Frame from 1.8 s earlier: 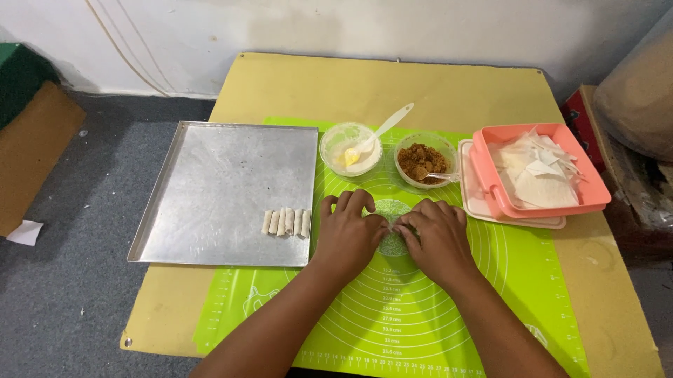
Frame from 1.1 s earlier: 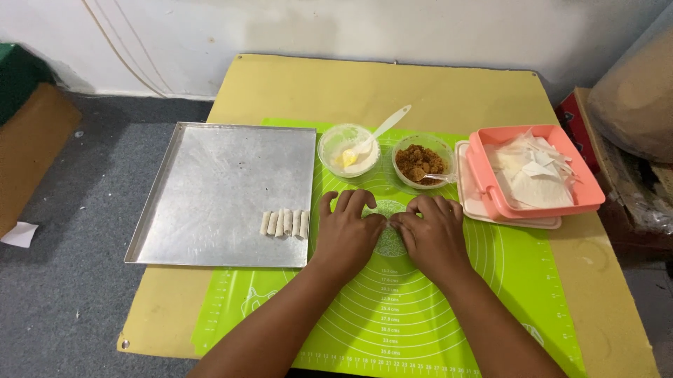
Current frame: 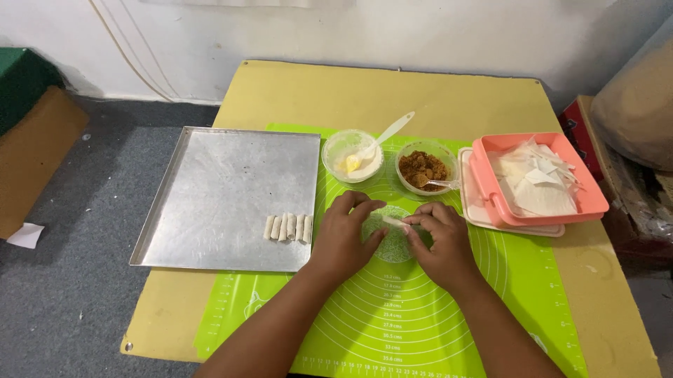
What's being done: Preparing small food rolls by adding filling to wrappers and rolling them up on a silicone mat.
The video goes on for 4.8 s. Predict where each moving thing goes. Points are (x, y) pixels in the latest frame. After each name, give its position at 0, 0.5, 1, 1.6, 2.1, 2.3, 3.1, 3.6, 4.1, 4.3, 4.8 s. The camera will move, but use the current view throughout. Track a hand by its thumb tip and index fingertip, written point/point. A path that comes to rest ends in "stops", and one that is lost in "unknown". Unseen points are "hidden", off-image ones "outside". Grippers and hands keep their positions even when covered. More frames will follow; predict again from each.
small white filled roll: (394, 222) (397, 220) (394, 220) (393, 219) (371, 201) (339, 192) (260, 221) (253, 220) (262, 223) stops
left hand: (382, 232)/(382, 206) (391, 229)/(386, 213) (388, 220)/(386, 213) (389, 218)/(389, 211) (365, 198)/(372, 196) (330, 188)/(337, 184) (249, 221)/(251, 219) (254, 216)/(253, 210) (395, 218)/(389, 205) (466, 220)/(463, 196) (541, 195)/(514, 199)
right hand: (409, 227)/(403, 225) (412, 224)/(404, 221) (402, 229)/(399, 227) (403, 227)/(402, 227) (410, 225)/(393, 216) (392, 236)/(380, 219) (310, 247)/(304, 234) (319, 250)/(310, 229) (426, 218)/(421, 212) (514, 199)/(509, 195) (554, 194)/(570, 211)

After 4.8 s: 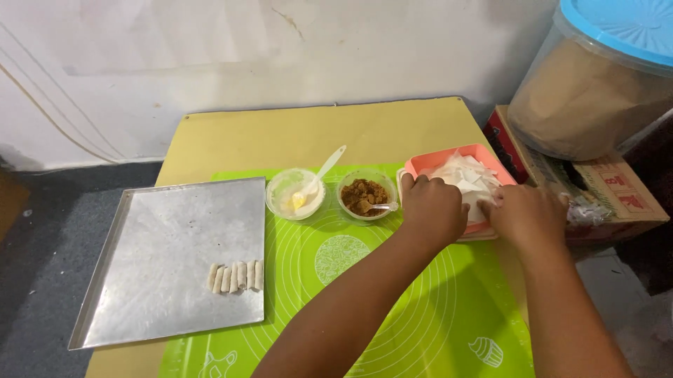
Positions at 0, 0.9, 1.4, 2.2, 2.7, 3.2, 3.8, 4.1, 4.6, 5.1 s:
triangular white wrapper: (476, 205) (456, 192) (353, 232) (347, 265) (347, 269) (341, 277) (338, 282) stops
left hand: (466, 205)/(446, 213) (440, 190)/(436, 197) (326, 236)/(326, 237) (328, 265)/(332, 258) (332, 273)/(327, 255) (328, 282)/(324, 264) (267, 224)/(255, 211) (257, 206)/(242, 198) (267, 212)/(263, 206) (256, 209)/(252, 199)
right hand: (478, 203)/(496, 215) (484, 184)/(474, 183) (359, 223)/(359, 212) (366, 245)/(364, 239) (364, 257)/(364, 252) (355, 276)/(353, 270) (347, 239)/(340, 224) (344, 186)/(354, 165) (318, 165)/(318, 162) (337, 159)/(329, 162)

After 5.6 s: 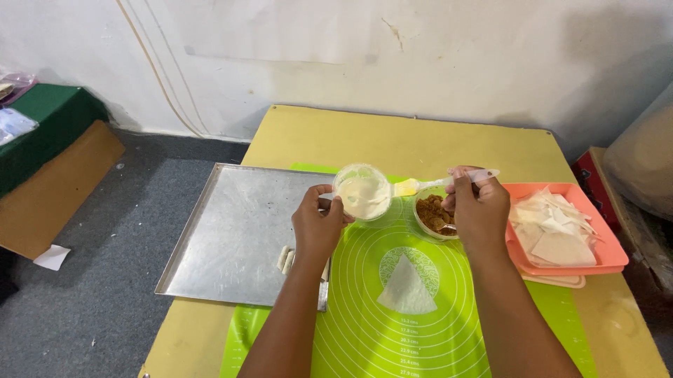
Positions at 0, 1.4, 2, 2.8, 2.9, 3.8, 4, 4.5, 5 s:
pastry brush with yellow bristles: (442, 183) (456, 246) (446, 247) (456, 242) (447, 246) (448, 245) (455, 244) (471, 222) (408, 196)
clear bowl of white paste: (362, 193) (374, 198) stops
left hand: (339, 201)/(332, 191) (393, 275)/(384, 273) (393, 281)/(382, 279) (391, 280)/(382, 280) (392, 280)/(383, 280) (392, 281)/(384, 280) (391, 281)/(383, 279) (390, 254)/(380, 238) (385, 247)/(351, 201)
right hand: (462, 173)/(454, 175) (475, 231)/(461, 233) (465, 233)/(453, 237) (478, 230)/(464, 232) (467, 231)/(455, 235) (466, 232)/(456, 236) (476, 231)/(461, 234) (513, 221)/(493, 218) (425, 182)/(413, 185)

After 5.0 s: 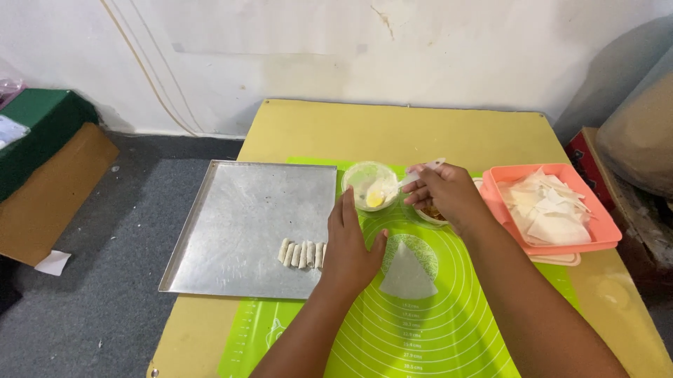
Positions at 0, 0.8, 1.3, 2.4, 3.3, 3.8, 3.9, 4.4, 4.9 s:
small clear plastic spoon: (454, 212) (458, 214) (448, 210) (442, 204) (446, 205) (445, 210) (445, 211) (436, 255) (433, 262)
left hand: (383, 233)/(349, 189) (412, 237)/(382, 193) (432, 229)/(412, 204) (429, 234)/(415, 207) (426, 233)/(411, 204) (399, 217)/(385, 191) (393, 229)/(384, 204) (392, 263)/(390, 250) (390, 277)/(386, 267)
right hand: (421, 168)/(409, 171) (468, 217)/(478, 214) (462, 212)/(462, 207) (453, 206)/(454, 202) (465, 212)/(465, 206) (471, 218)/(471, 210) (470, 215)/(471, 208) (457, 253)/(456, 245) (455, 261)/(450, 251)

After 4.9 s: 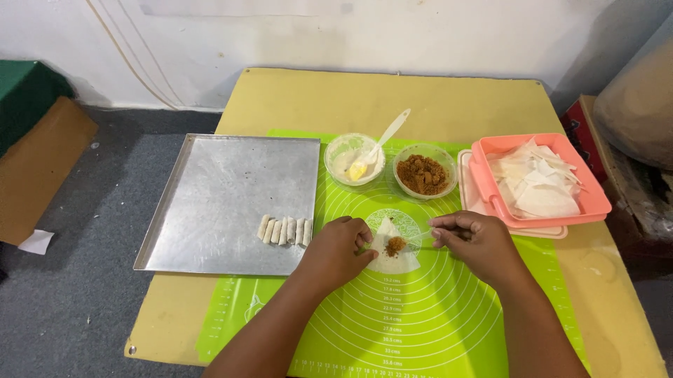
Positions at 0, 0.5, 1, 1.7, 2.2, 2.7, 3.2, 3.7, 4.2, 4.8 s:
small clear plastic spoon: (414, 237) (410, 239) (408, 237) (408, 236) (409, 239) (409, 243) (431, 203) (438, 186) stops
left hand: (369, 253)/(366, 243) (370, 254)/(366, 244) (370, 254)/(367, 242) (369, 255)/(369, 241) (370, 254)/(370, 240) (370, 254)/(370, 239) (375, 239)/(373, 226) (403, 217)/(401, 194) (378, 222)/(378, 204) (370, 241)/(366, 227)
right hand: (437, 236)/(433, 226) (437, 236)/(431, 229) (434, 234)/(429, 230) (436, 236)/(428, 233) (438, 238)/(431, 235) (436, 241)/(430, 236) (456, 211)/(456, 203) (456, 184)/(454, 179) (423, 212)/(413, 208) (418, 229)/(398, 223)

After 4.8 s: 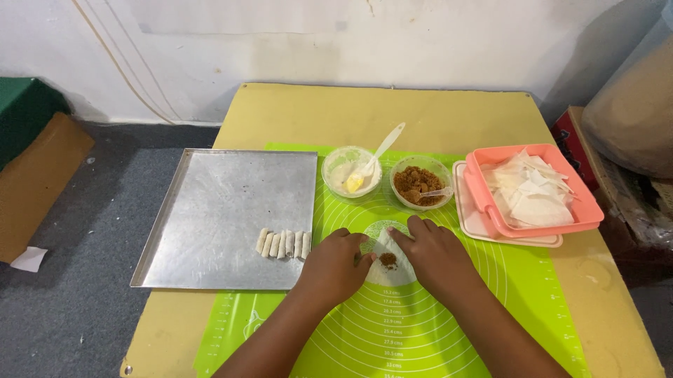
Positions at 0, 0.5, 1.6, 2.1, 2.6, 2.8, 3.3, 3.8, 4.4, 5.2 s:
left hand: (368, 254)/(364, 239) (366, 255)/(364, 240) (369, 269)/(365, 267) (366, 262)/(365, 267) (363, 255)/(358, 255) (365, 262)/(359, 262) (372, 261)/(367, 263) (373, 267)/(369, 256) (379, 265)/(379, 238) (378, 260)/(375, 234)
right hand: (415, 241)/(395, 235) (415, 247)/(404, 246) (409, 264)/(412, 259) (404, 258)/(408, 256) (410, 258)/(416, 257) (409, 265)/(415, 261) (405, 265)/(408, 262) (412, 262)/(411, 252) (401, 252)/(396, 250) (395, 265)/(390, 251)

